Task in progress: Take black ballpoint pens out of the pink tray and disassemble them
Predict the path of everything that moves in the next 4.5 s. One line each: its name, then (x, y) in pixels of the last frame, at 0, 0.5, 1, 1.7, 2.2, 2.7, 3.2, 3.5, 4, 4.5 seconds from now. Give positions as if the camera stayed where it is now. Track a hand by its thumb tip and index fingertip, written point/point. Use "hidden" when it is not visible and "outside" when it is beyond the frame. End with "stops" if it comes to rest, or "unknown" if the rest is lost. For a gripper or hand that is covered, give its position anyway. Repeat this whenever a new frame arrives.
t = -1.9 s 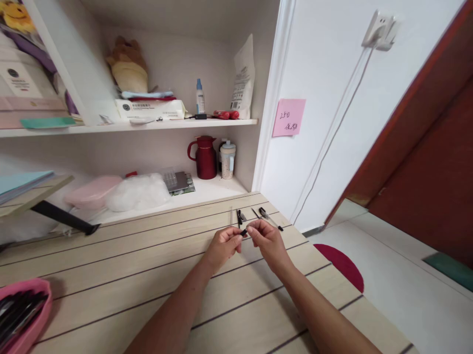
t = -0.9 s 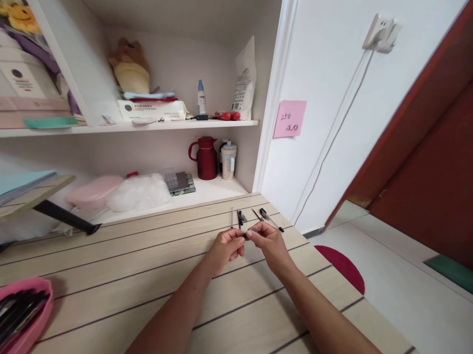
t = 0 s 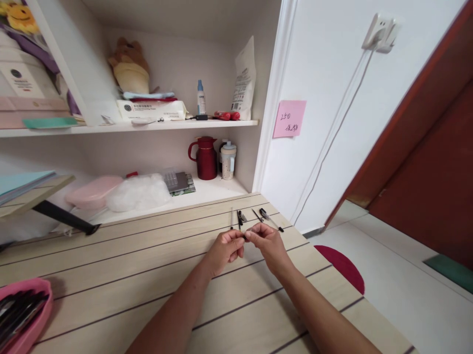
black ballpoint pen: (243, 236) (243, 236) (219, 235) (233, 242) (236, 248) (237, 247) (238, 248) (231, 235) (149, 220) hidden
clear and black pen cap: hidden hidden (265, 245) (261, 220) (259, 221) (250, 232) (248, 234) (238, 223) (156, 212) hidden
left hand: (246, 239)/(247, 242) (245, 240)/(247, 241) (219, 225)/(225, 224) (236, 239)/(243, 238) (240, 245)/(248, 247) (241, 246)/(248, 250) (242, 245)/(246, 250) (234, 229)/(241, 231) (157, 225)/(150, 221) outside
right hand: (247, 234)/(250, 235) (247, 233)/(252, 236) (286, 210)/(282, 213) (258, 224)/(259, 219) (263, 220)/(261, 218) (249, 228)/(248, 228) (247, 230)/(247, 230) (259, 221)/(254, 225) (243, 250)/(245, 255) (242, 252)/(246, 257)

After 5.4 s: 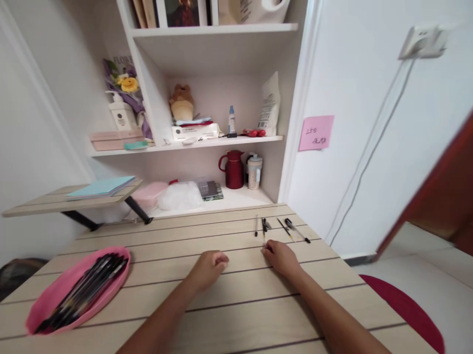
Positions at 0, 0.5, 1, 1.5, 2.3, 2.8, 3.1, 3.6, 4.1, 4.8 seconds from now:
ballpoint pen with clear barrel: (256, 226) (256, 220) (240, 233) (246, 244) (239, 242) (239, 243) (242, 245) (239, 243) stops
black ink refill: (263, 228) (263, 228) (263, 228) (263, 228) (263, 228) (263, 228) (263, 222) (252, 232) (260, 214) (263, 213)
left hand: (226, 266)/(229, 268) (253, 247)/(251, 246) (235, 232)/(236, 234) (239, 243)/(238, 241) (245, 250)/(237, 235) (244, 240)/(240, 235) (247, 242)/(244, 236) (243, 239)/(243, 234) stops
right hand: (266, 250)/(267, 255) (255, 229)/(257, 230) (243, 240)/(245, 246) (254, 238)/(250, 241) (246, 243)/(241, 248) (247, 231)/(248, 239) (266, 234)/(265, 230) (263, 244)/(259, 241) (255, 223)/(255, 220) (259, 215)/(259, 216)

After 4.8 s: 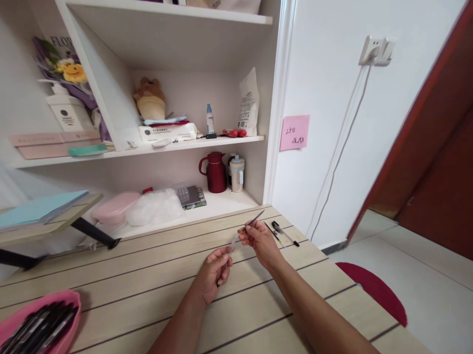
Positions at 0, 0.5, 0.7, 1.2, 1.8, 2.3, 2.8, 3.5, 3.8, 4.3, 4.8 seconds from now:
black ink refill: (251, 223) (249, 222) (243, 226) (238, 233) (233, 247) (229, 247) (230, 247) (232, 249) stops
black pen grip sleeve: (252, 227) (252, 227) (252, 227) (252, 227) (252, 227) (252, 227) (252, 227) (245, 230) (241, 230) (238, 236) (238, 236)
right hand: (247, 226)/(247, 226) (245, 228)/(246, 227) (239, 235)/(240, 236) (243, 226)/(241, 232) (238, 234)/(238, 236) (266, 224)/(262, 225) (257, 246)/(255, 248) (246, 233)/(243, 231) (244, 228)/(244, 227) (238, 234)/(240, 232) (236, 238)/(238, 233)

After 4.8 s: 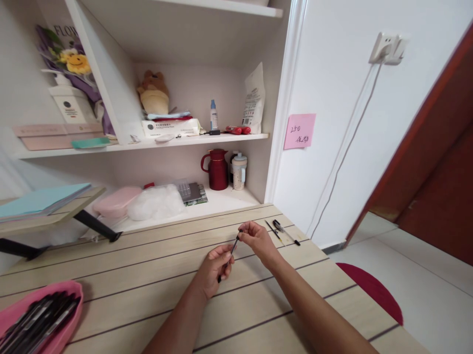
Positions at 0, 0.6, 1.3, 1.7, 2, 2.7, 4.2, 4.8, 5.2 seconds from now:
black pen grip sleeve: (239, 233) (234, 246) stops
small pen tip cone: hidden hidden hidden hidden (254, 226) (239, 225) (235, 237) stops
right hand: (238, 235)/(240, 230) (233, 244)/(242, 250) (259, 223)/(257, 224) (261, 227)/(259, 226) (255, 229)/(254, 228) (241, 226)/(240, 224) (235, 237)/(236, 237) stops

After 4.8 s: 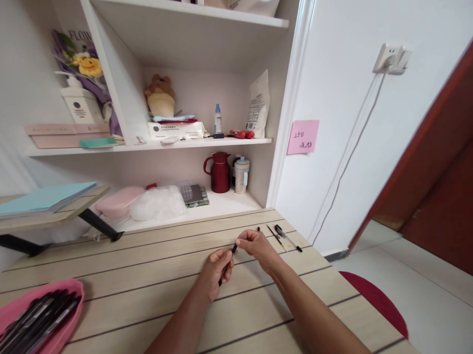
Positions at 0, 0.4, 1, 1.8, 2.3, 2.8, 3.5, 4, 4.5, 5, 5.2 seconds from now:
clear and black pen cap: (259, 229) (259, 229) (255, 230) (252, 230) (243, 230) (237, 241) (239, 244) stops
left hand: (232, 252)/(234, 257) (231, 252)/(233, 258) (230, 251)/(234, 253) (232, 253)/(235, 250) (233, 254)/(235, 252) (234, 258)/(237, 255) (235, 260)/(237, 259) stops
right hand: (237, 241)/(239, 242) (238, 243)/(236, 241) (251, 227)/(247, 227) (252, 236)/(251, 229) (242, 231)/(243, 228) (236, 243)/(236, 236) (236, 240)/(241, 242) (238, 239)/(239, 236) (239, 243)/(239, 242) stops

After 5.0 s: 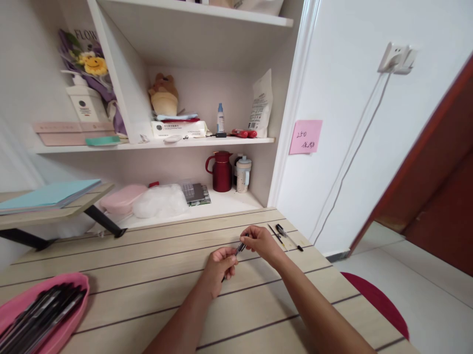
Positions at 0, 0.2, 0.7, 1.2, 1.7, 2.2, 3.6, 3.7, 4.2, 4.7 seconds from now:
ballpoint pen with clear barrel: (234, 258) (235, 258) (230, 255) (196, 250) outside hidden hidden hidden hidden hidden
clear and black pen cap: (243, 243) (243, 245) (236, 236) (206, 228) (33, 285) hidden hidden hidden hidden hidden
clear pen barrel with black ends: (292, 241) (292, 241) (292, 241) (292, 241) (292, 241) (292, 241) (288, 237) (289, 237) (277, 227) (241, 249)
left hand: (238, 258)/(236, 253) (238, 259)/(237, 254) (234, 254)/(236, 248) (202, 251)/(198, 241) outside/(14, 308) (26, 336)/(31, 331) (259, 267)/(260, 264) (260, 267)/(260, 264) (262, 263)/(260, 260) (241, 241)/(241, 243)
right hand: (241, 239)/(243, 240) (241, 240)/(242, 242) (243, 231)/(241, 231) (262, 284)/(259, 285) (260, 285)/(259, 287) (259, 286)/(257, 288) (296, 236)/(297, 237) (296, 240)/(296, 239) (286, 235)/(284, 236) (268, 238)/(270, 240)

